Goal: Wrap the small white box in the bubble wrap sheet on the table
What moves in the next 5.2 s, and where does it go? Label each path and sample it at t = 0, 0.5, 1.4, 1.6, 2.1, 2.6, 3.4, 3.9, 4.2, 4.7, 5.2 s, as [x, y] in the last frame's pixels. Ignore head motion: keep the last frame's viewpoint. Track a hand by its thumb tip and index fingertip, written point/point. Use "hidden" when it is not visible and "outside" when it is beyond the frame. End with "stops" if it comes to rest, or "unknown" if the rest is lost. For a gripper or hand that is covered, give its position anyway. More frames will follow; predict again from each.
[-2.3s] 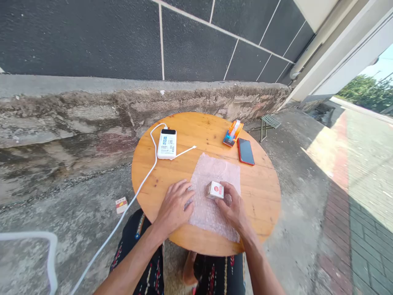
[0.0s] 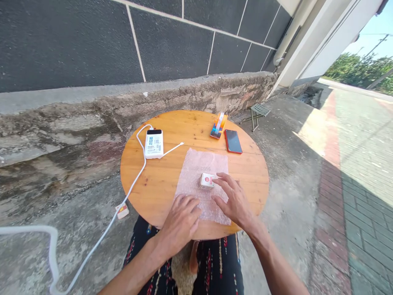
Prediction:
pink bubble wrap sheet: [204, 185] [205, 182] [206, 181] [206, 180] [205, 178] [202, 179] [202, 179] [202, 179] [205, 176] [209, 176] [209, 175]
left hand: [197, 217]/[201, 217] [201, 217]/[206, 204] [203, 190]/[207, 193] [201, 191]/[204, 194] [200, 188]/[204, 181] [172, 190]/[171, 190] [187, 192]/[183, 199] [194, 190]/[192, 191] [196, 191]/[197, 189] [200, 199]/[203, 187] [205, 196]/[211, 192]
right hand: [216, 197]/[212, 183] [221, 214]/[216, 216] [224, 186]/[216, 187] [228, 200]/[226, 185] [225, 199]/[217, 194] [212, 196]/[207, 197] [211, 195]/[207, 197] [210, 195]/[202, 193] [210, 195]/[201, 193] [210, 195]/[204, 182] [212, 196]/[206, 177]

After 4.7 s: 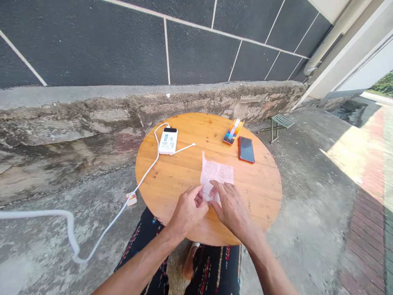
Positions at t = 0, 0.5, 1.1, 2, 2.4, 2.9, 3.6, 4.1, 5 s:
pink bubble wrap sheet: [216, 179] [216, 178] [220, 188] [217, 185] [216, 183] [214, 181] [211, 179] stops
left hand: [203, 200]/[208, 189] [208, 199]/[215, 196] [206, 198]/[210, 203] [206, 200]/[214, 203] [207, 201]/[214, 203] [210, 201]/[214, 203] [208, 201]/[214, 203] [204, 202]/[214, 202] [216, 196]/[210, 194]
right hand: [213, 199]/[210, 184] [215, 200]/[212, 180] [243, 208]/[243, 205] [227, 197]/[233, 183] [222, 190]/[231, 180] [220, 187]/[230, 175] [218, 192]/[220, 179] [219, 197]/[216, 183] [224, 203]/[220, 175]

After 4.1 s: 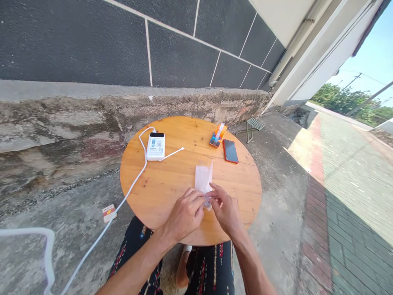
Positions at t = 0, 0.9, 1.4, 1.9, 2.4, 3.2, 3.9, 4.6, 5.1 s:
pink bubble wrap sheet: [204, 183] [204, 183] [210, 184] [213, 189] [210, 189] [212, 187] [212, 188] [211, 186] [211, 189]
left hand: [200, 205]/[210, 203] [210, 197]/[205, 197] [202, 203]/[208, 199] [204, 203]/[209, 207] [204, 202]/[210, 206] [203, 204]/[214, 201] stops
right hand: [213, 198]/[209, 185] [219, 203]/[214, 177] [217, 201]/[209, 180] [224, 191]/[217, 179] [216, 186]/[209, 188] [220, 202]/[211, 196] [222, 200]/[214, 195] [212, 190]/[216, 200] [219, 203]/[213, 195]

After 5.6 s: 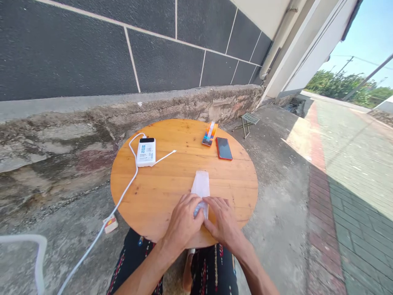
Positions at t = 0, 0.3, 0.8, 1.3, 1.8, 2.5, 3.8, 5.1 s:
small white box with red logo: [201, 210] [200, 208] [199, 197] [199, 196] [198, 197] [200, 196] [195, 210] [193, 209]
pink bubble wrap sheet: [201, 193] [200, 191] [200, 189] [200, 189] [199, 189] [199, 192] [195, 205] [194, 206]
left hand: [198, 208]/[205, 202] [198, 205]/[203, 202] [201, 193]/[203, 191] [195, 198]/[202, 188] [197, 197]/[203, 188] [198, 187]/[197, 198] [189, 208]/[195, 203] [193, 207]/[195, 204]
right hand: [206, 217]/[201, 201] [204, 214]/[199, 201] [205, 204]/[203, 200] [204, 198]/[204, 197] [204, 206]/[204, 198] [203, 195]/[203, 191] [199, 191]/[195, 191] [201, 183]/[198, 185]

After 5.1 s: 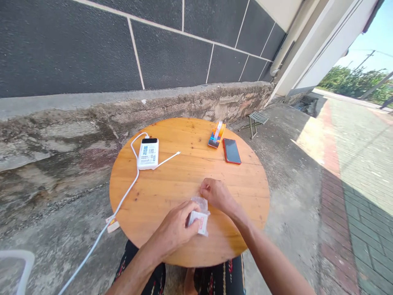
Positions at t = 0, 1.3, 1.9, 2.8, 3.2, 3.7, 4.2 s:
small white box with red logo: [198, 222] [196, 219] [197, 222] [197, 220] [197, 222] [199, 209] [200, 207]
pink bubble wrap sheet: [199, 217] [196, 218] [198, 221] [197, 221] [197, 224] [199, 209] [199, 206]
left hand: [197, 220]/[200, 217] [192, 227]/[199, 207] [187, 230]/[199, 209] [189, 229]/[199, 206] [187, 239]/[193, 200] [195, 219]/[201, 197] [195, 218]/[205, 204]
right hand: [207, 190]/[203, 192] [209, 228]/[194, 220] [209, 219]/[199, 194] [209, 228]/[212, 210] [203, 240]/[210, 197] [204, 217]/[200, 200] [203, 214]/[202, 197]

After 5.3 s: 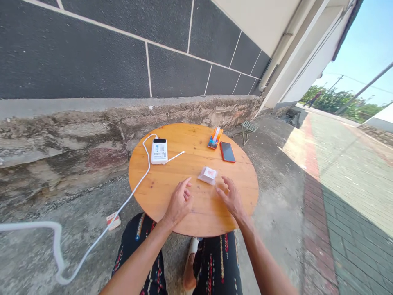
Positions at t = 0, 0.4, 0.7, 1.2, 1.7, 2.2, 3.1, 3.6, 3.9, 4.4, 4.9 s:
small white box with red logo: [209, 175] [209, 175] [209, 175] [209, 175] [209, 175] [208, 175] [205, 185] stops
pink bubble wrap sheet: [208, 175] [208, 175] [208, 175] [208, 175] [208, 175] [208, 176] [204, 186] stops
left hand: [190, 196]/[191, 179] [190, 195]/[191, 180] [189, 195]/[193, 183] [189, 196]/[195, 187] [190, 198]/[196, 188] [199, 174]/[201, 169] [202, 179]/[204, 174] [202, 179]/[204, 172] [202, 179]/[205, 173] [200, 181]/[204, 178] [200, 182]/[204, 177]
right hand: [218, 188]/[221, 177] [218, 195]/[217, 188] [218, 195]/[216, 189] [218, 197]/[216, 189] [218, 197]/[218, 188] [210, 184]/[219, 167] [210, 190]/[212, 177] [209, 193]/[214, 175] [209, 192]/[213, 176] [210, 193]/[212, 178] [210, 186]/[209, 183]

